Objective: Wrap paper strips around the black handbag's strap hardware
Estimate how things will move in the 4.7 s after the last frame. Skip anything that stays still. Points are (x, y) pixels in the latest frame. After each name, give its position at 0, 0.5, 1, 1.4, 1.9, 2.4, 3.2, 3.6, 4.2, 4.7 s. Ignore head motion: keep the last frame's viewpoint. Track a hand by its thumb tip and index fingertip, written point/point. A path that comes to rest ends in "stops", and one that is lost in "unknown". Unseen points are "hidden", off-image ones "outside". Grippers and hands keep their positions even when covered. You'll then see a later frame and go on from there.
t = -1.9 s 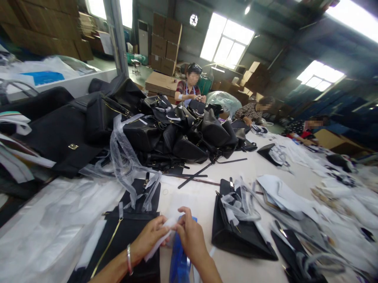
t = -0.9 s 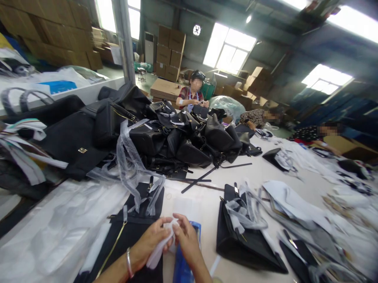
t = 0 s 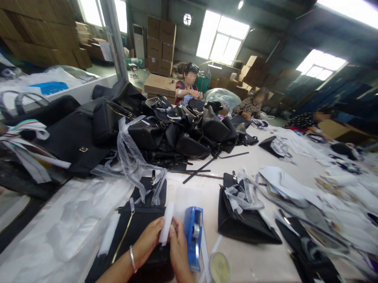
white paper wrap: (167, 223) (166, 222) (168, 222) (169, 224) (168, 224) (169, 224) (171, 224) (170, 226) (175, 221) (172, 226)
piece of clear tape: hidden hidden hidden (198, 254) (198, 273) (196, 276) (170, 226) hidden hidden hidden
left hand: (166, 218)/(173, 220) (172, 221)/(175, 223) (173, 222)/(173, 226) (174, 224)/(174, 228) (173, 224)/(173, 228) (174, 223)/(173, 229) (175, 222)/(174, 222) (174, 221)/(176, 225) (182, 231)/(179, 225) (175, 219)/(177, 224)
right hand: (174, 226)/(173, 218) (169, 229)/(170, 219) (204, 267)/(203, 260) (200, 259)/(198, 262) (200, 276)/outside (196, 275)/outside (178, 229)/(171, 228) (178, 230)/(176, 214) (181, 230)/(181, 213) (179, 226)/(177, 209)

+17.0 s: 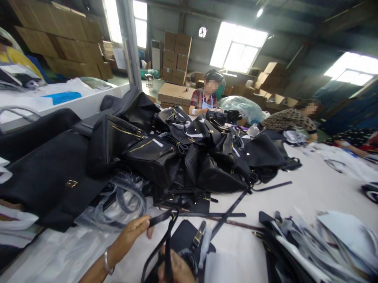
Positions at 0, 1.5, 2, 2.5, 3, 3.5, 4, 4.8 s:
black handbag with gold zipper: hidden (179, 267) (177, 251) stops
long black handbag strap: (161, 218) (139, 244) (180, 213) (167, 220) (162, 221) (151, 219) (152, 221) (149, 219)
left hand: (149, 219)/(149, 236) (113, 253)/(118, 251) (159, 216)/(168, 208) (151, 229)/(160, 225) (143, 233)/(155, 222) (145, 230)/(151, 219) (147, 229)/(148, 214) (145, 229)/(144, 214)

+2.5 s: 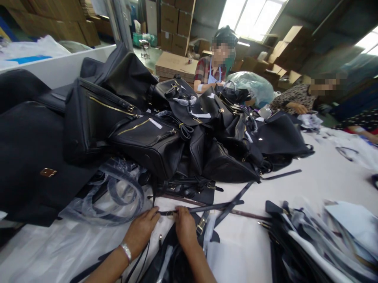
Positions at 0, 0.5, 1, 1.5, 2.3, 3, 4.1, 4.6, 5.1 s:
long black handbag strap: (168, 212) (162, 213) (150, 210) (152, 213) (148, 210) (149, 212) (157, 218) (154, 219) (155, 221)
small yellow rubber band: hidden hidden hidden hidden hidden (158, 202) (173, 242) (173, 240) (163, 242)
left hand: (151, 222)/(160, 217) (141, 226)/(155, 214) (144, 222)/(151, 210) (146, 222)/(147, 205) (144, 221)/(142, 205) (145, 220)/(146, 208) (171, 240)/(171, 242) (174, 240)/(176, 244) (161, 248)/(165, 243)
right hand: (180, 214)/(175, 210) (174, 214)/(171, 216) (158, 198)/(160, 198) (161, 203)/(161, 203) (152, 197)/(148, 191) (161, 203)/(159, 204) (174, 247)/(175, 253) (210, 208)/(212, 211) (216, 211)/(213, 214)

